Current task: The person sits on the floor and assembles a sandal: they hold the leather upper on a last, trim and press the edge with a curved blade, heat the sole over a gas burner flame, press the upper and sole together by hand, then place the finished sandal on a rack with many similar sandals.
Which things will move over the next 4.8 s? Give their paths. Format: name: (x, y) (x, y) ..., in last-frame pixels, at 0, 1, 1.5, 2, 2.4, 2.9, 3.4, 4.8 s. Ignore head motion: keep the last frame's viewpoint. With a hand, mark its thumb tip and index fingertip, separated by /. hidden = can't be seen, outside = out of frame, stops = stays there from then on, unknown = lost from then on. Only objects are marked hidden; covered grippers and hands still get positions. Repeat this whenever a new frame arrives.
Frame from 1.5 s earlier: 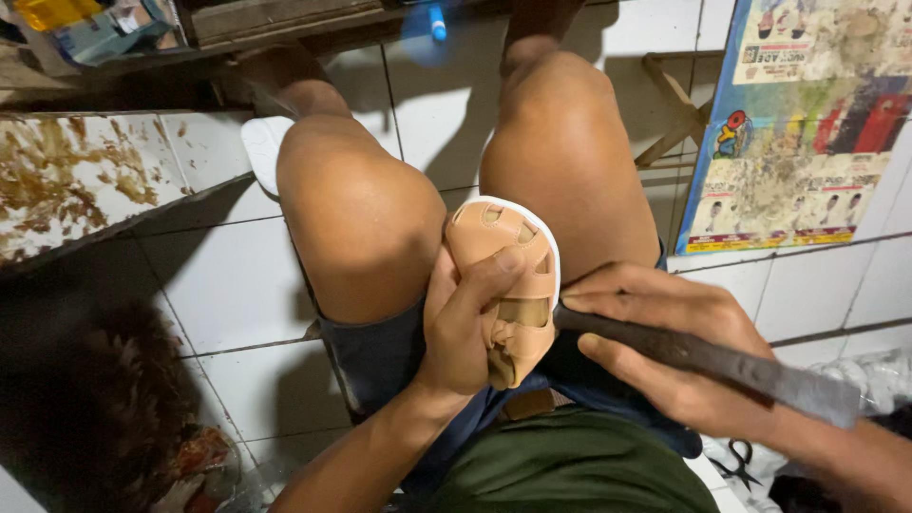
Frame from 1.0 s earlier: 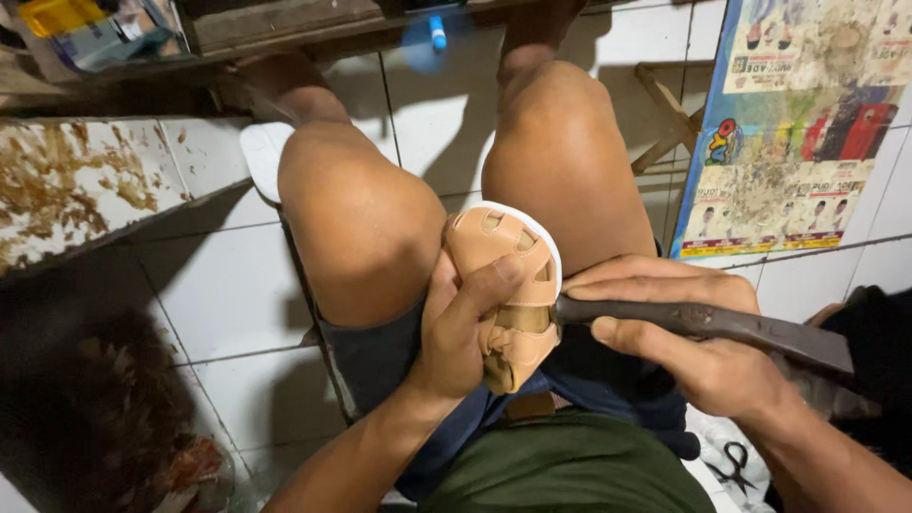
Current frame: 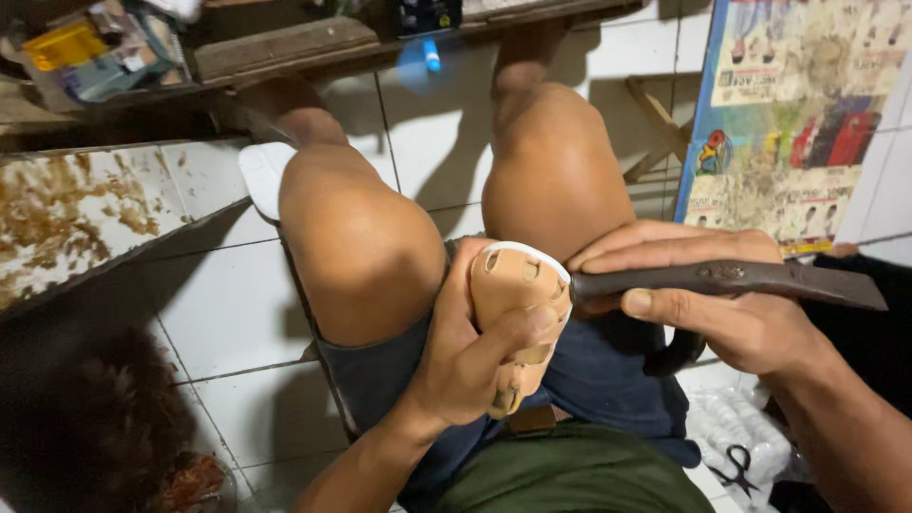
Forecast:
dark metal cobbler's hammer: (712, 281) (729, 229) (748, 276) (790, 404) outside outside hidden (718, 308)
tan sandal with white sole: (520, 313) (551, 313) (551, 312) (367, 416) (446, 475) outside outside (523, 312)
left hand: (544, 312)/(529, 269) (585, 335)/(558, 290) (575, 340)/(553, 297) outside/(133, 269) outside/(207, 373) outside/(226, 431) outside (506, 304)/(503, 216)
right hand: (636, 306)/(598, 273) (657, 286)/(608, 270) (638, 314)/(597, 287) (726, 381)/(643, 327) outside/(685, 488) outside outside (623, 327)/(591, 298)

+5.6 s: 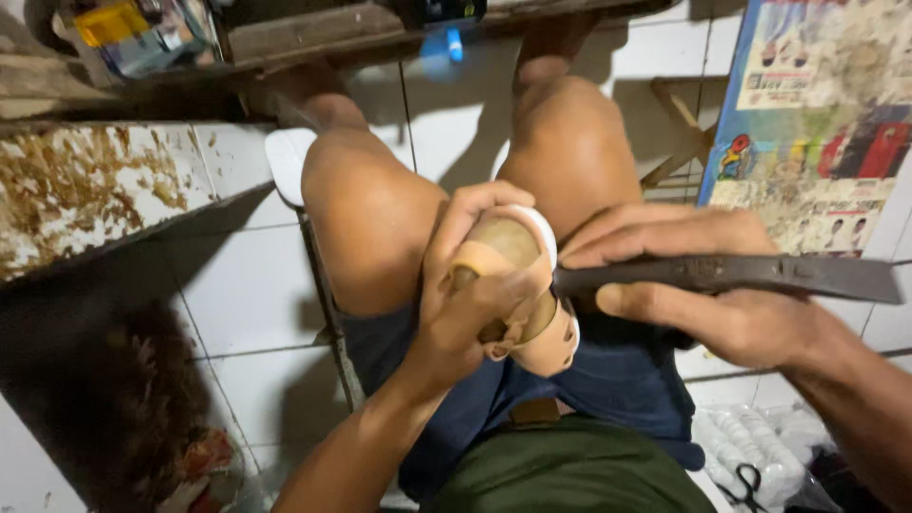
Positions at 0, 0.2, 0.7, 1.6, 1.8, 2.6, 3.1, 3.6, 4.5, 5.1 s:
dark metal cobbler's hammer: (712, 275) (701, 265) (718, 273) (751, 205) stops
tan sandal with white sole: (516, 285) (522, 292) (516, 277) (656, 362) (649, 376) (654, 352) (669, 395) (673, 467) (828, 334) (791, 287)
left hand: (522, 284)/(524, 210) (523, 289)/(525, 207) (547, 300)/(538, 224) (684, 430)/(629, 254) (590, 326)/(636, 250) (587, 337)/(629, 263) (734, 500)/(692, 323) outside/(717, 433) (824, 370)/(859, 268) (802, 349)/(823, 227)
right hand: (625, 301)/(589, 275) (642, 286)/(594, 258) (602, 281)/(579, 250) (703, 262)/(730, 179) (706, 445)/(759, 317) (684, 433)/(693, 305) (666, 452)/(723, 382) outside/(676, 361) (897, 356)/outside (762, 316)/(800, 209)

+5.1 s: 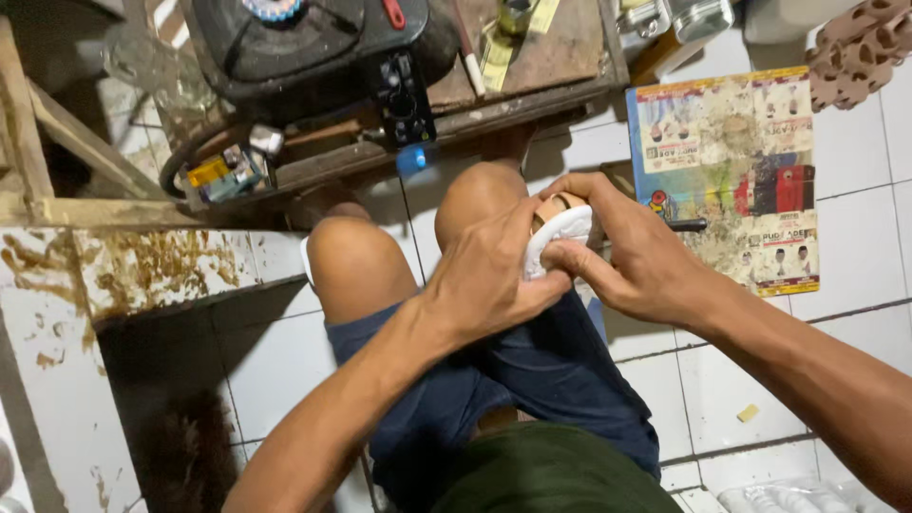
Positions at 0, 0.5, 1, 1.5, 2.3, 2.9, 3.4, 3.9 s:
tan sandal with white sole: (556, 235) (556, 270) (557, 324) (625, 242) (755, 215) (738, 152) (592, 277) (596, 267)
left hand: (568, 268)/(553, 198) (545, 320)/(510, 212) (561, 353)/(516, 275) (534, 320)/(475, 227) (456, 284)/(457, 257) (586, 242)/(589, 217) (607, 301)/(607, 246) (596, 308)/(589, 230)
right hand: (553, 257)/(549, 194) (572, 326)/(593, 261) (579, 350)/(608, 324) (633, 279)/(662, 246) (752, 224)/(791, 222) (737, 215)/(697, 188) (627, 275)/(620, 207) (591, 285)/(589, 227)

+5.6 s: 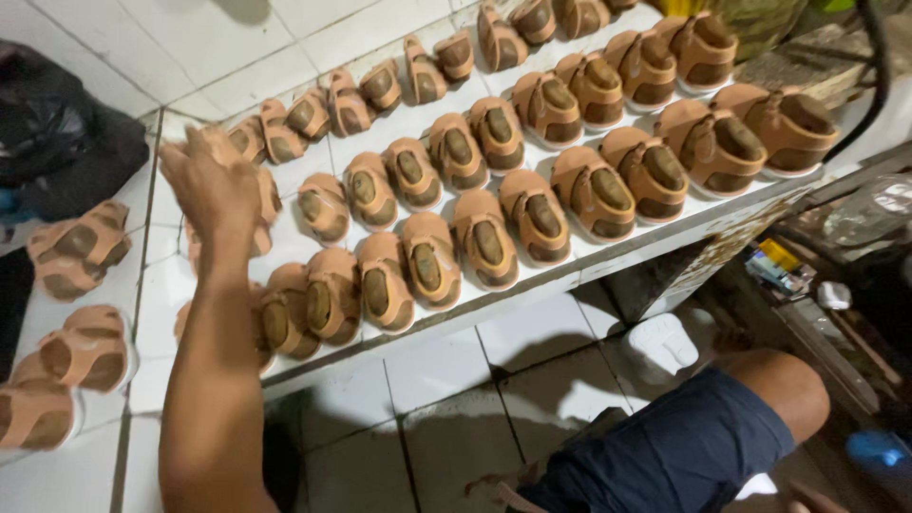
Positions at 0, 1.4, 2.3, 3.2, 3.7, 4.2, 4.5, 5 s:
white rubber sole: (661, 346) (661, 346) (671, 342) outside outside outside outside outside
left hand: (240, 172)/(188, 126) (711, 335)/(706, 323) (696, 341)/(689, 328) outside outside outside outside outside

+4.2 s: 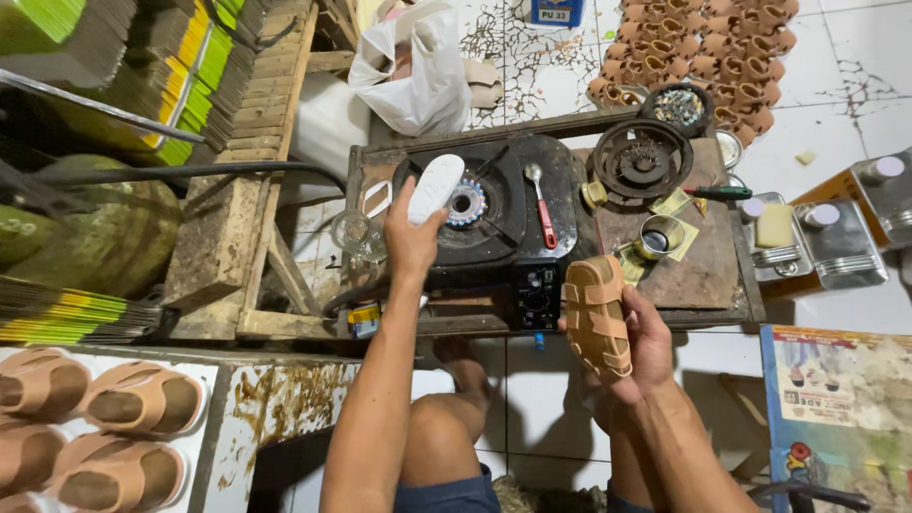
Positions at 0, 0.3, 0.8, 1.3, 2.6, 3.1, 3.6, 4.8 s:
tan leather upper on last: (598, 316) (562, 279) (403, 152) (403, 159) (455, 243) outside outside outside
white rubber sole: (435, 188) (424, 205) (499, 335) (483, 312) (438, 312) (515, 501) outside outside
left hand: (446, 207)/(409, 168) (433, 228)/(387, 182) (489, 313)/(495, 291) (463, 288)/(478, 275) (403, 302)/(418, 283) (456, 467)/(501, 426) outside outside
right hand: (629, 287)/(589, 280) (578, 252)/(562, 254) (400, 166)/(413, 141) (395, 174)/(414, 153) (441, 232)/(457, 221) outside/(609, 488) outside outside

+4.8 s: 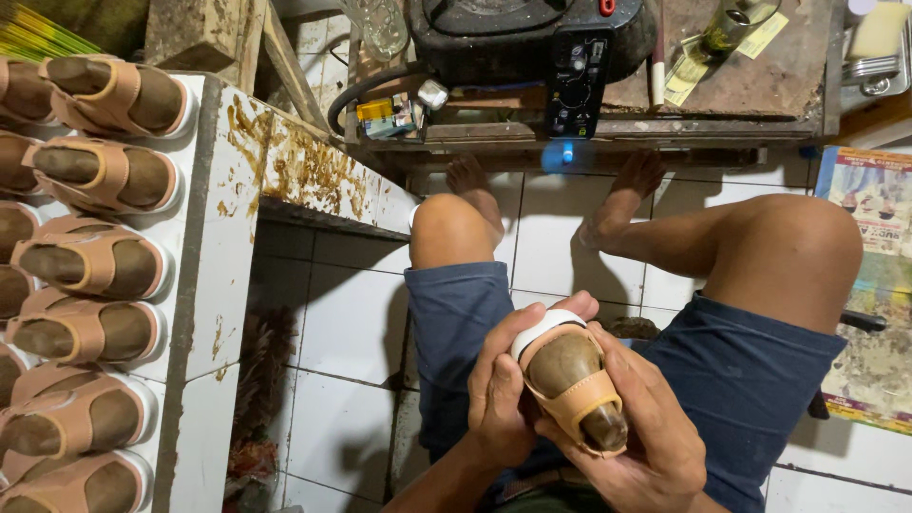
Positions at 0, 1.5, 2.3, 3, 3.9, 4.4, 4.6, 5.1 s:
tan leather upper on last: (573, 385) (642, 421) (603, 475) (593, 448) (430, 249) (427, 255) (430, 253) (484, 330)
white rubber sole: (539, 332) (613, 382) (595, 410) (585, 392) (434, 269) (429, 280) (435, 273) (514, 312)
left hand: (502, 364)/(540, 307) (579, 460)/(608, 373) (553, 419)/(587, 413) (575, 440)/(579, 390) (450, 272)/(426, 226) (454, 277)/(425, 235) (439, 273)/(415, 233) (446, 328)/(452, 263)
right hand: (538, 426)/(607, 349) (692, 427)/(718, 349) (609, 473)/(632, 416) (616, 474)/(592, 390) (466, 277)/(455, 244) (457, 281)/(451, 251) (480, 286)/(485, 255) (509, 394)/(514, 313)

